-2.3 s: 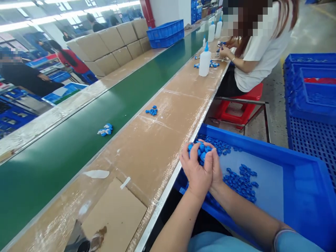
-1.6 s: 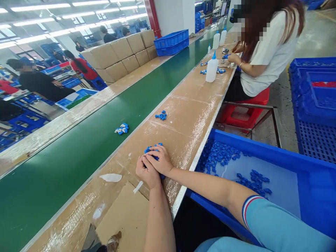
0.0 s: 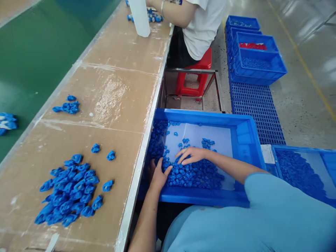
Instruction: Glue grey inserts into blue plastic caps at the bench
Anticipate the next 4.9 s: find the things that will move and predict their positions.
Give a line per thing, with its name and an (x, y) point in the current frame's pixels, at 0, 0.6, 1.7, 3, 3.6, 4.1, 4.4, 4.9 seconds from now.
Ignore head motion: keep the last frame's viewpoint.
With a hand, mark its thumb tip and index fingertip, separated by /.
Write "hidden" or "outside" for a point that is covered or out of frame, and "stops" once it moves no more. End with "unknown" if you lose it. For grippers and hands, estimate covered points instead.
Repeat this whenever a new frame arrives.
handful of blue plastic caps: (177, 170) (185, 164) (185, 152) (33, 212) hidden hidden hidden hidden
handful of blue plastic caps: hidden hidden hidden hidden hidden hidden (170, 158) (170, 171)
left hand: (169, 166)/(161, 158) (185, 177)/(172, 161) (193, 154)/(181, 146) (51, 234)/(13, 229) (105, 202)/(72, 200) (166, 174)/(158, 164) (164, 168)/(149, 161) (170, 178)/(153, 165)
right hand: (185, 162)/(182, 159) (200, 170)/(192, 156) (189, 148)/(184, 149) (38, 186)/(31, 182) (58, 186)/(56, 171) (199, 129)/(195, 128) (171, 133)/(170, 135) (162, 160)/(162, 159)

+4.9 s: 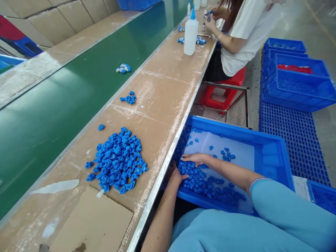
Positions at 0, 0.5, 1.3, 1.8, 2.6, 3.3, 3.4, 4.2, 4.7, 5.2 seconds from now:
handful of blue plastic caps: (187, 169) (185, 172) (199, 158) (131, 144) hidden hidden hidden hidden hidden hidden
blue plastic cap: hidden hidden hidden hidden hidden hidden hidden (148, 169) (147, 174) (114, 217)
left hand: (186, 177)/(172, 161) (179, 160)/(174, 159) (203, 154)/(199, 147) (128, 139)/(127, 134) (141, 157)/(130, 149) (153, 178)/(130, 168) (152, 177)/(130, 168) (143, 188)/(124, 180) outside/(153, 234) outside
right hand: (182, 158)/(181, 157) (178, 162)/(174, 166) (203, 150)/(197, 148) unknown

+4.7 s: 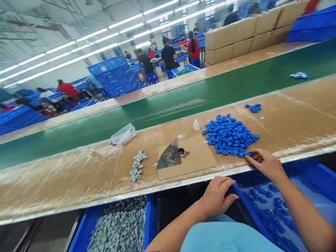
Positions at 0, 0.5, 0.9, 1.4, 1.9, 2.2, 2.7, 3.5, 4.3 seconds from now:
blue plastic cap: (249, 155) (233, 151) (189, 154) (181, 148) (180, 148) (181, 148) (178, 155) (181, 162) (170, 145)
grey insert: hidden hidden (145, 155) (170, 160) (172, 160) (172, 159) (175, 161) (179, 164) (168, 147)
left hand: (239, 199)/(238, 182) (152, 163)/(152, 159) (148, 156)/(149, 157) (173, 161)/(174, 160) (176, 163)/(176, 161) (173, 162)/(175, 159) (178, 163)/(179, 160) (182, 167)/(183, 166) (171, 148)/(170, 149)
right hand: (245, 154)/(248, 154) (231, 151)/(236, 148) (190, 157)/(191, 154) (186, 150)/(182, 148) (186, 150)/(181, 148) (186, 150)/(181, 149) (182, 159)/(180, 157) (184, 165)/(181, 164) (192, 156)/(189, 153)

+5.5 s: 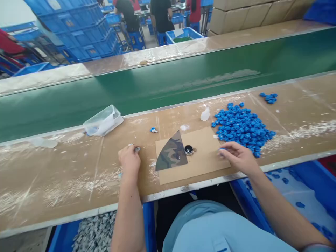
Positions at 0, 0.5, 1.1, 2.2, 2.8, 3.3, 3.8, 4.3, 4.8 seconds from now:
blue plastic cap: (223, 149) (196, 148) (192, 148) (190, 164) (164, 134) stops
grey insert: (136, 149) (173, 158) (180, 159) (186, 165) (162, 136) (161, 130) stops
blue plastic cap: hidden hidden hidden hidden (222, 137) (219, 137) (200, 147) (192, 149) (192, 148)
grey insert: hidden hidden hidden hidden hidden (130, 144) (140, 145) (178, 157) (180, 158)
left hand: (135, 151)/(138, 149) (173, 158)/(173, 153) (182, 162)/(182, 156) (189, 166)/(185, 161) (163, 136)/(159, 133) (133, 146)/(134, 142) (144, 145)/(143, 144) (180, 158)/(178, 155) (183, 160)/(181, 157)
right hand: (219, 151)/(218, 148) (197, 150)/(193, 147) (194, 150)/(187, 147) (191, 167)/(188, 164) (221, 136)/(220, 136) (219, 138)/(217, 136) (202, 149)/(199, 147) (193, 150)/(189, 148) (193, 149)/(190, 148)

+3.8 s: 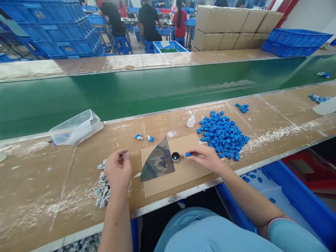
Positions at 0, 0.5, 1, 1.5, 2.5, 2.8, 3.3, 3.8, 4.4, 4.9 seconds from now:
blue plastic cap: (188, 154) (180, 156) (180, 155) (175, 169) (145, 145) (146, 141) stops
grey insert: (124, 155) (166, 165) (168, 166) (171, 172) (142, 148) (143, 140) stops
blue plastic cap: hidden hidden hidden hidden (202, 140) (203, 142) (188, 152) (180, 155) (180, 155) (176, 168)
grey insert: hidden hidden hidden hidden hidden hidden (127, 160) (168, 167) (170, 167) (173, 170)
left hand: (128, 154)/(127, 153) (167, 166)/(166, 163) (171, 168)/(169, 164) (174, 173)/(170, 167) (146, 147)/(142, 144) (128, 158)/(126, 153) (130, 163)/(129, 159) (171, 168)/(168, 165) (172, 169)/(169, 165) (174, 172)/(171, 165)
right hand: (189, 155)/(186, 153) (181, 157)/(176, 155) (181, 156)/(177, 155) (177, 170)/(173, 168) (204, 140)/(202, 139) (203, 143)/(200, 141) (190, 154)/(186, 153) (182, 156)/(176, 155) (182, 157)/(177, 155) (177, 170)/(174, 169)

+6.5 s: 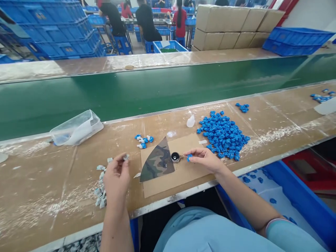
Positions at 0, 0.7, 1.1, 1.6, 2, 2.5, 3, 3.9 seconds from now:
blue plastic cap: (189, 157) (183, 155) (179, 155) (181, 156) (175, 170) (178, 173) (173, 170) (148, 146)
grey insert: (126, 157) (168, 168) (169, 168) (170, 167) (171, 172) (175, 176) (169, 172) (150, 144)
left hand: (128, 161)/(127, 155) (169, 170)/(166, 166) (170, 170)/(167, 166) (171, 171)/(168, 166) (173, 174)/(170, 167) (177, 176)/(173, 169) (169, 171)/(165, 166) (111, 162)/(111, 158)
right hand: (188, 160)/(185, 155) (184, 156)/(179, 154) (181, 156)/(175, 155) (181, 158)/(176, 157) (175, 172)/(171, 171) (179, 175)/(174, 175) (184, 165)/(180, 163) (203, 145)/(200, 143)

